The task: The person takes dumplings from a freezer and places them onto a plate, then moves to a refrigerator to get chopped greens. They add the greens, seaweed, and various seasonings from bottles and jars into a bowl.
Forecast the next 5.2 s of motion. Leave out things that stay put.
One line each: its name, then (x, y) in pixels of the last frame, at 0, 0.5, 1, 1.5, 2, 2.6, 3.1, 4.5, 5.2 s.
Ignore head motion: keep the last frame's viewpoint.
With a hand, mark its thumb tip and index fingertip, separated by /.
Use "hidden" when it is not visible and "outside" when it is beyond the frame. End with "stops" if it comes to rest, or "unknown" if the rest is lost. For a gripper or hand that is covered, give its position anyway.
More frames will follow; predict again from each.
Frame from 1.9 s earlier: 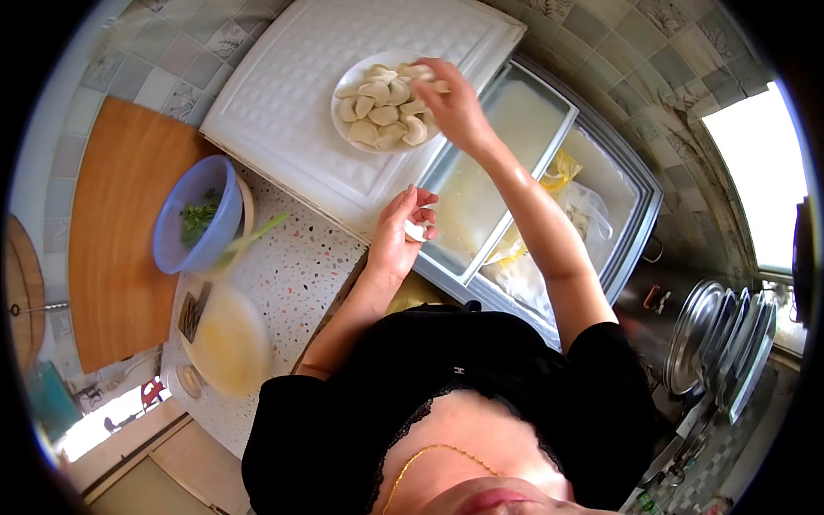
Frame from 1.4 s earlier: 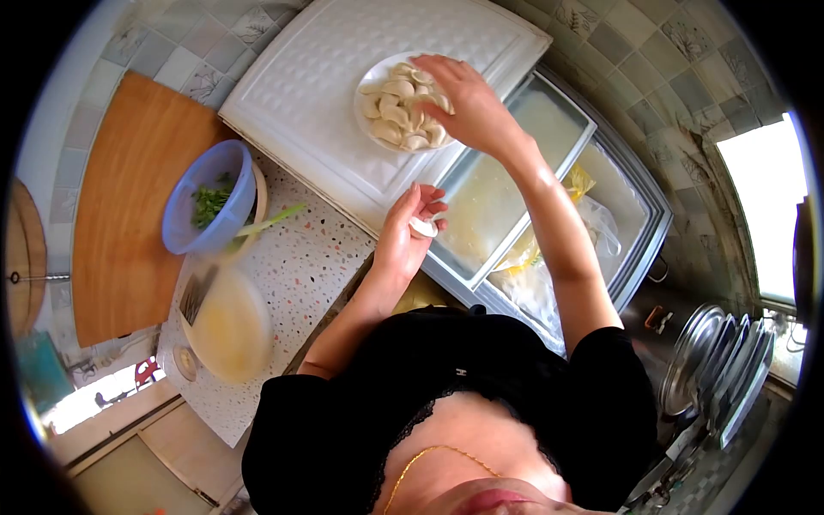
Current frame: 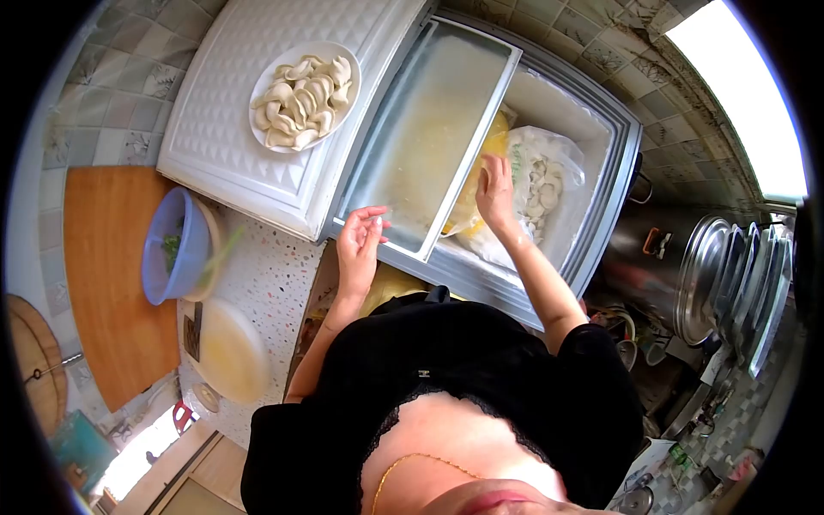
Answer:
white plate of dumplings: (304, 98) (304, 98) (304, 98) (304, 98) (310, 98) (317, 104) (300, 115) (193, 196) (193, 173)
sliding glass freezer panel: (427, 135) (445, 142) (491, 163) (503, 141) stops
freezer lid with tile pattern and white lining: (283, 109) (283, 109) (283, 109) (283, 109) (283, 109) (283, 109) (283, 109) (283, 109) outside
yellow plastic bag: (479, 174) (494, 200) hidden hidden hidden hidden hidden hidden hidden
left hand: (379, 215)/(382, 206) (382, 220)/(387, 211) (366, 224)/(371, 215) (211, 178)/(211, 175) (172, 103)/(174, 112) (229, 107)/(239, 103) (242, 130)/(262, 129) (159, 235)/(174, 248) outside
right hand: (478, 177)/(472, 161) (499, 191)/(491, 185) (593, 250)/(591, 246) (417, 153)/(415, 143) (348, 102)/(347, 93) (344, 117)/(347, 102) (348, 93)/(340, 92) (459, 15)/(447, 15) outside

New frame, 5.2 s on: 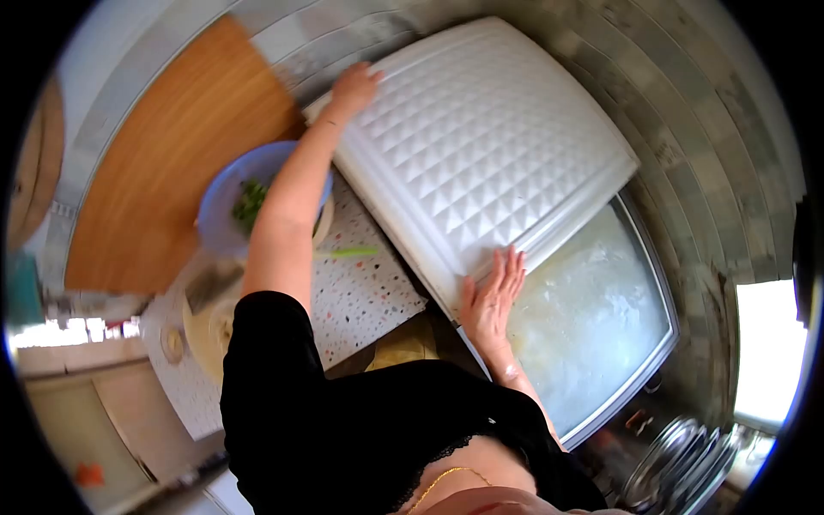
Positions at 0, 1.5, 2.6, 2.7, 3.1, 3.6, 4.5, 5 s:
white plate of dumplings: (225, 327) (225, 327) (225, 327) (225, 327) (225, 327) (225, 327) (240, 348) (252, 332)
freezer lid with tile pattern and white lining: (474, 154) (587, 229) (585, 365) (587, 366) (591, 368) (590, 369) (491, 426) (491, 426)
right hand: (473, 276)/(502, 248) (546, 370)/(579, 331) (616, 426)/(604, 423) (615, 428)/(602, 426) (621, 424)/(606, 425) (620, 410)/(626, 410) (403, 398)/(415, 385) (274, 328)/(277, 325)

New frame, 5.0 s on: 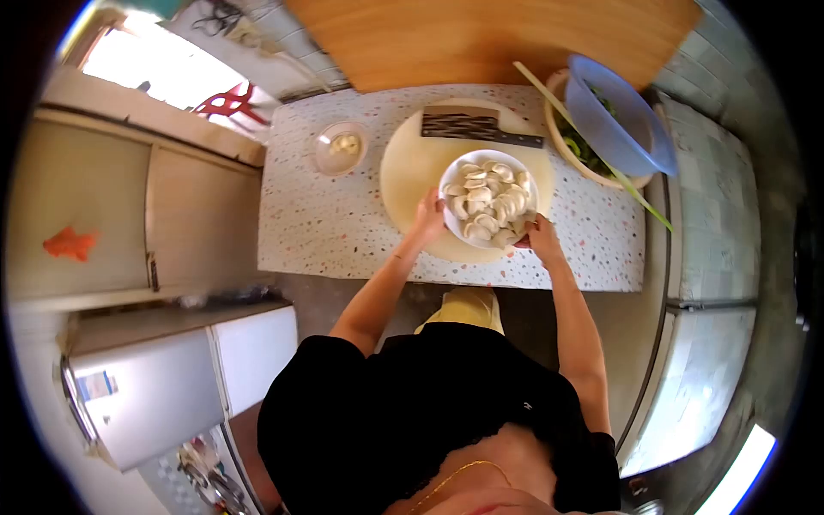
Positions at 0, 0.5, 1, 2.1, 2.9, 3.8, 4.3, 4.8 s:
white plate of dumplings: (488, 200) (561, 350) (520, 512) (483, 482) outside stops
left hand: (442, 196)/(444, 188) (514, 287)/(522, 281) (552, 456)/(552, 457) (545, 451)/(539, 449) (546, 503)/(542, 501) outside (341, 477)/(329, 480) (251, 408)/(255, 395)
right hand: (526, 216)/(521, 216) (563, 374)/(558, 372) (485, 509)/(491, 504) (461, 466)/(459, 470) outside/(481, 514) (411, 433)/(406, 430) (339, 489)/(339, 490) (257, 335)/(244, 336)

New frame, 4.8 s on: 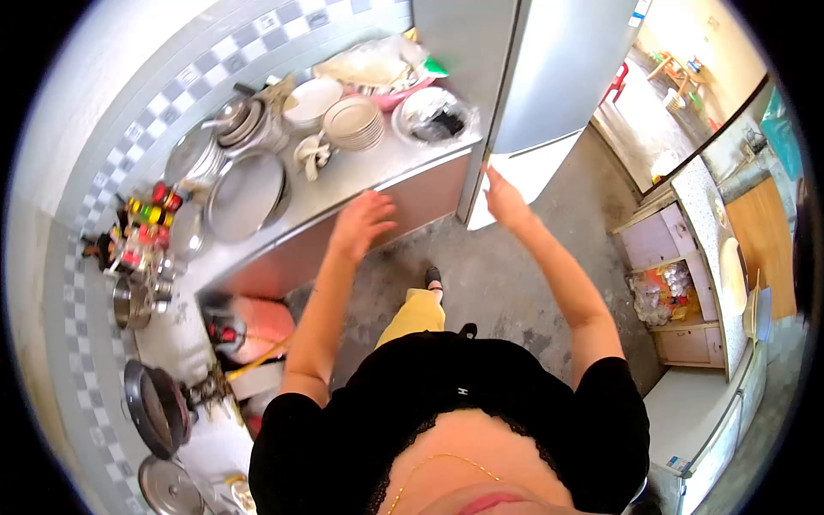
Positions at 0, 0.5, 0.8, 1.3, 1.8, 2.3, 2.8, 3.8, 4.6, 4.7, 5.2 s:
cream bowl with brown rim: (352, 118) (353, 115) (353, 116) (377, 97) (496, 109) (557, 86) (569, 53) (567, 18) (561, 16) stops
silver refrigerator door: (560, 71) (567, 26) (590, 48) (678, 98) (679, 98) (677, 55) stops
portion of chopped greens: hidden hidden hidden hidden hidden hidden hidden outside (555, 26) stops
left hand: (360, 188)/(376, 190) (339, 135)/(338, 134) (335, 137)/(331, 136) (365, 124)/(354, 121) (480, 132)/(471, 130) (538, 102)/(527, 94) (564, 72)/(561, 77) (549, 27)/(550, 29) (544, 23)/(543, 23) stops
right hand: (484, 184)/(477, 164) (513, 51)/(510, 43) (542, 72)/(545, 68) (702, 160)/(714, 168) (728, 177)/(729, 185) (612, 75)/(605, 68) outside outside (556, 4)/(546, 1) (557, 7)/(550, 5) outside

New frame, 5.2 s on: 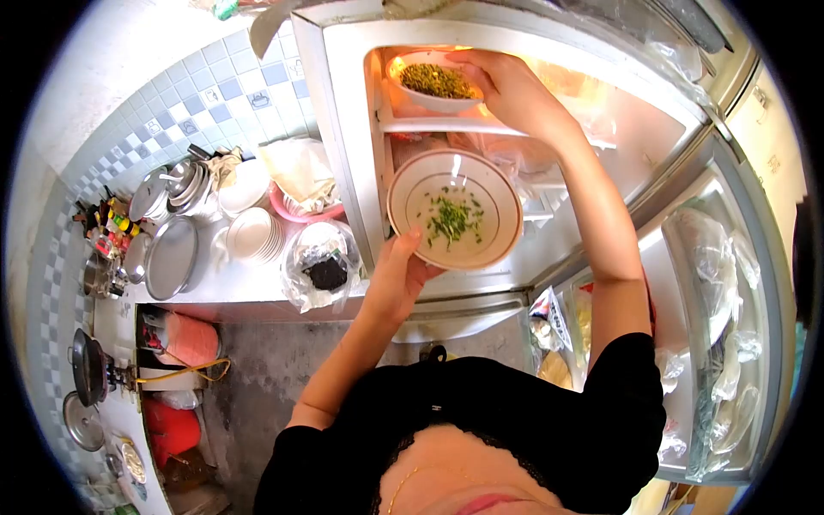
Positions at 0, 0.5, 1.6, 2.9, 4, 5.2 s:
cream bowl with brown rim: (455, 210) (452, 222) (450, 229) (454, 243) (458, 233) (453, 231)
portion of chopped greens: (451, 218) (449, 229) (445, 237) (451, 253) (453, 235) (446, 232)
left hand: (413, 222)/(438, 212) (413, 238)/(429, 232) (412, 243)/(434, 234) (418, 254)/(442, 247) (422, 254)/(435, 240) (415, 251)/(433, 241)
right hand: (461, 69)/(450, 60) (416, 25)/(414, 22) (437, 8)/(424, 6) (474, 235)/(465, 231) (466, 53)/(454, 39) (449, 43)/(447, 43)

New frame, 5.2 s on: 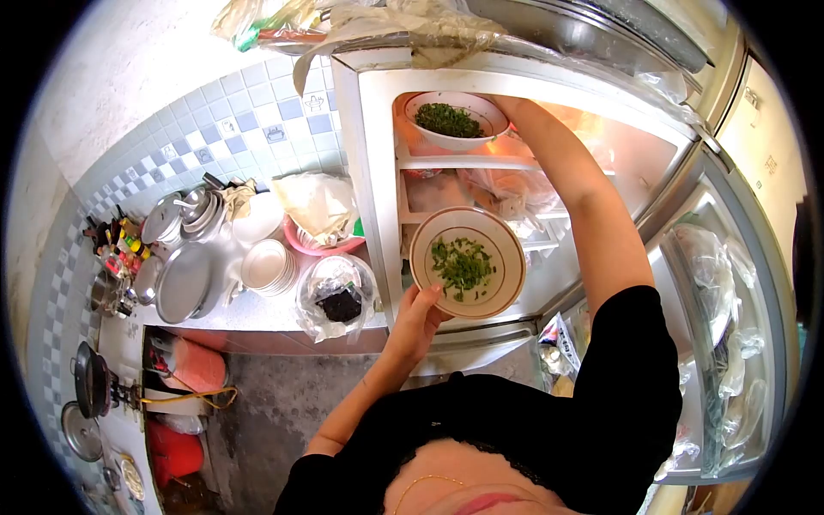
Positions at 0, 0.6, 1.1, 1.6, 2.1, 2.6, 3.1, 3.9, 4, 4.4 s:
cream bowl with brown rim: (467, 263) (464, 263) (461, 250) (463, 253) (474, 263) (477, 265) (479, 268) (480, 277) (479, 278) (474, 281)
portion of chopped greens: (461, 264) (458, 267) (456, 255) (458, 260) (470, 267) (473, 269) (475, 273) (476, 280) (475, 282) (469, 286)
pinch of chopped greens: hidden hidden (483, 184) (474, 266) hidden hidden hidden hidden hidden hidden
left hand: (432, 282)/(448, 272) (432, 282)/(445, 273) (431, 268)/(444, 257) (435, 271)/(450, 260) (437, 282)/(452, 268) (440, 284)/(456, 273) (443, 287)/(457, 274) (445, 291)/(460, 282) (445, 293)/(460, 283) (440, 298)/(453, 286)
right hand: (457, 82)/(455, 82) (461, 79)/(456, 82) (489, 180)/(474, 166) (478, 250)/(481, 245) (558, 106)/(548, 98) (546, 100)/(542, 93) (532, 99)/(532, 93) (544, 91)/(549, 85) stops

